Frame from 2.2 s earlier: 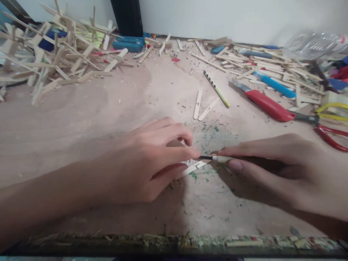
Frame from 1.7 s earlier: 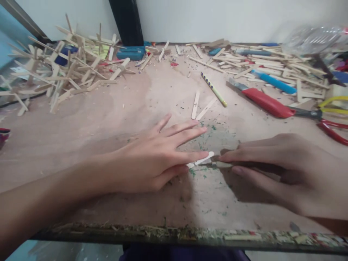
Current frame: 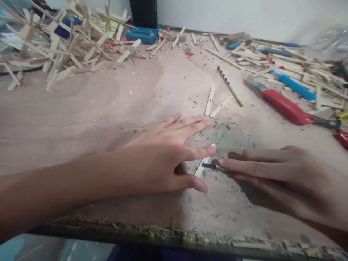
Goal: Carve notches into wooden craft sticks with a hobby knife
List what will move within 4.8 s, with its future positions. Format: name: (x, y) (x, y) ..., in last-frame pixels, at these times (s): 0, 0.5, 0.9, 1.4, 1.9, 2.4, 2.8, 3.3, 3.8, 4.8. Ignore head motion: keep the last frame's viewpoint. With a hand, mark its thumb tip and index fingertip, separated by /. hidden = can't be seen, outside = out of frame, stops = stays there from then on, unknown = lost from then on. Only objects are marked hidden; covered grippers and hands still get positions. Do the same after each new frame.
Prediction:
left hand: (205, 188)/(212, 151) (204, 189)/(212, 151) (203, 189)/(212, 151) (203, 189)/(211, 151) (204, 189)/(211, 150) (210, 202)/(205, 151) (207, 190)/(202, 155) (210, 190)/(195, 156) (195, 155)/(185, 164) (193, 153)/(173, 167)

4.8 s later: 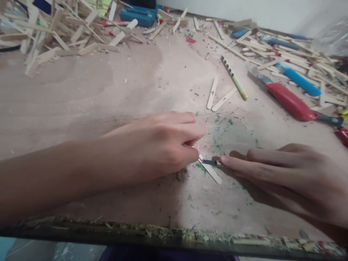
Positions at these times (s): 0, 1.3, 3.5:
hobby knife: (221, 164) (235, 147) (230, 163)
notched wooden craft stick: (208, 167) (207, 159) hidden
left hand: (194, 148)/(173, 163) (186, 145)/(183, 163) (210, 190)/(200, 153)
right hand: (251, 172)/(218, 163) (246, 149)/(225, 145) (233, 154)/(225, 163)

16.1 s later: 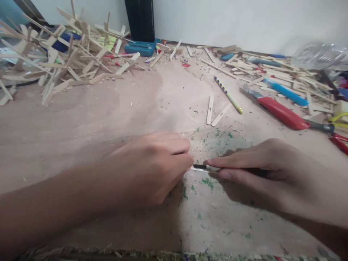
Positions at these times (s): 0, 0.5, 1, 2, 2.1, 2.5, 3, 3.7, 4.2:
left hand: (181, 161)/(173, 179) (180, 161)/(172, 178) (179, 162)/(179, 171) stops
right hand: (217, 171)/(206, 185) (215, 172)/(213, 194) (214, 173)/(207, 184) unknown

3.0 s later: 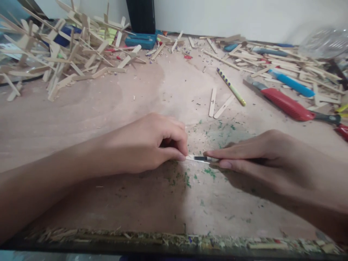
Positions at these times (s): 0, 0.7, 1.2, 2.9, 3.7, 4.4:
hobby knife: (215, 159) (218, 159) (216, 160) (226, 141) (245, 145) (245, 145)
notched wooden craft stick: (198, 160) (198, 160) (196, 160) (201, 150) (210, 125) (227, 96)
left hand: (182, 152)/(181, 162) (181, 152)/(181, 163) (182, 153)/(182, 163) (186, 142)/(187, 147) (193, 126)/(200, 133) (202, 87)/(192, 92)

